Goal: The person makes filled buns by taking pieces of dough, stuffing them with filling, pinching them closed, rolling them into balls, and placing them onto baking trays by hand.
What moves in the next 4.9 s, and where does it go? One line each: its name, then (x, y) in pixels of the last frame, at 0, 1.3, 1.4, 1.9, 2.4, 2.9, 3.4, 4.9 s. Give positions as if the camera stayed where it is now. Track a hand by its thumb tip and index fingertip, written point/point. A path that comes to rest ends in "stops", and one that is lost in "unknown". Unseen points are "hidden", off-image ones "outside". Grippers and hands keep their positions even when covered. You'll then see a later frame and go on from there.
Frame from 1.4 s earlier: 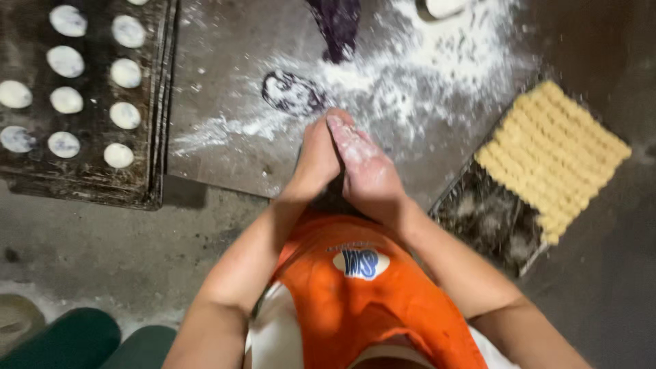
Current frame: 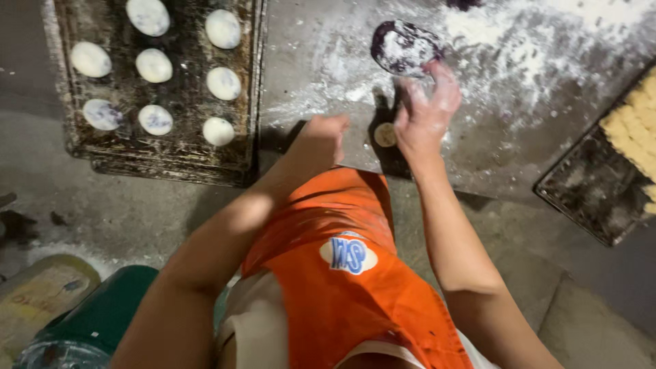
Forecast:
pale dough piece: hidden hidden hidden hidden outside (498, 147) hidden (498, 172)
left hand: (339, 143)/(343, 134) (109, 84)/(83, 59) (125, 31)/(80, 1) (361, 15)/outside (587, 214)/(608, 190) (499, 156)/(502, 141) (469, 154)/(479, 135) (480, 149)/(476, 141)
right hand: (401, 106)/(400, 87) (255, 139)/(224, 123) (325, 162)/(302, 145) (530, 212)/(539, 202) outside (571, 127)/(621, 101) (515, 99)/(570, 72) (506, 172)/(509, 155)

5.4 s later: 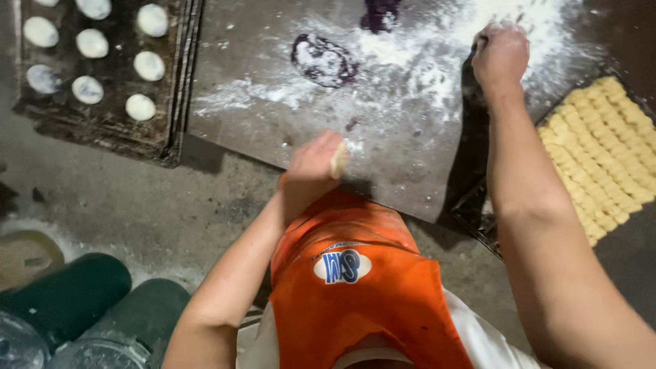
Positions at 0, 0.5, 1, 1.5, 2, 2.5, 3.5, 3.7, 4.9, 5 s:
pale dough piece: (339, 160) (327, 162) (331, 144) (380, 125) (361, 123) (342, 120) (323, 142) (340, 144) (153, 4) outside
small portion of purple filling: hidden hidden (371, 81) (354, 90) (333, 101) (306, 114) hidden hidden hidden hidden
left hand: (344, 157)/(339, 156) (303, 150)/(295, 143) (303, 133)/(293, 121) (369, 128)/(369, 112) (326, 124)/(319, 107) (326, 128)/(312, 95) (294, 130)/(294, 123) (282, 127)/(289, 106) (65, 109)/(68, 92) (45, 86)/(42, 72)
right hand: (473, 45)/(474, 34) (334, 75)/(337, 58) (371, 80)/(374, 67) (365, 128)/(363, 102) (314, 121)/(318, 85) (327, 98)/(334, 81) (297, 137)/(298, 129) (316, 126)/(305, 113) (23, 2)/outside (83, 64)/(56, 43)

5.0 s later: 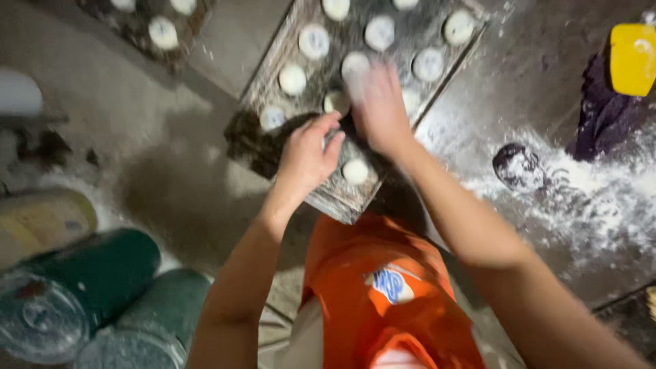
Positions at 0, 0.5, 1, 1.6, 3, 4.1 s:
pale dough piece: hidden hidden hidden (640, 331) hidden (652, 290)
left hand: (343, 133)/(341, 115) (434, 52)/(422, 7) (630, 324)/(638, 303) (607, 331)/(623, 303) (560, 289)/(570, 282) outside
right hand: (363, 110)/(356, 85) (570, 302)/(579, 295) (630, 366)/(634, 364) (641, 332)/(649, 328) (578, 255)/(621, 251) outside

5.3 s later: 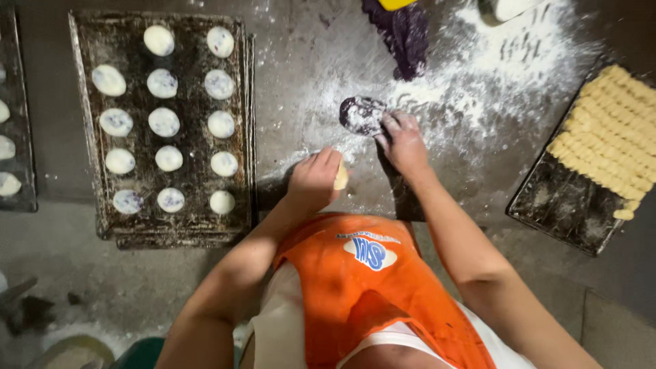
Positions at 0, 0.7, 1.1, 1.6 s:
pale dough piece: (340, 176) (412, 144) (413, 161) (384, 150)
left hand: (348, 173)/(338, 164) (418, 156)/(419, 137) (424, 170)/(420, 149) (396, 156)/(390, 144)
right hand: (378, 138)/(385, 116) (419, 162)/(424, 141) (429, 158)/(425, 136) (403, 160)/(405, 123)

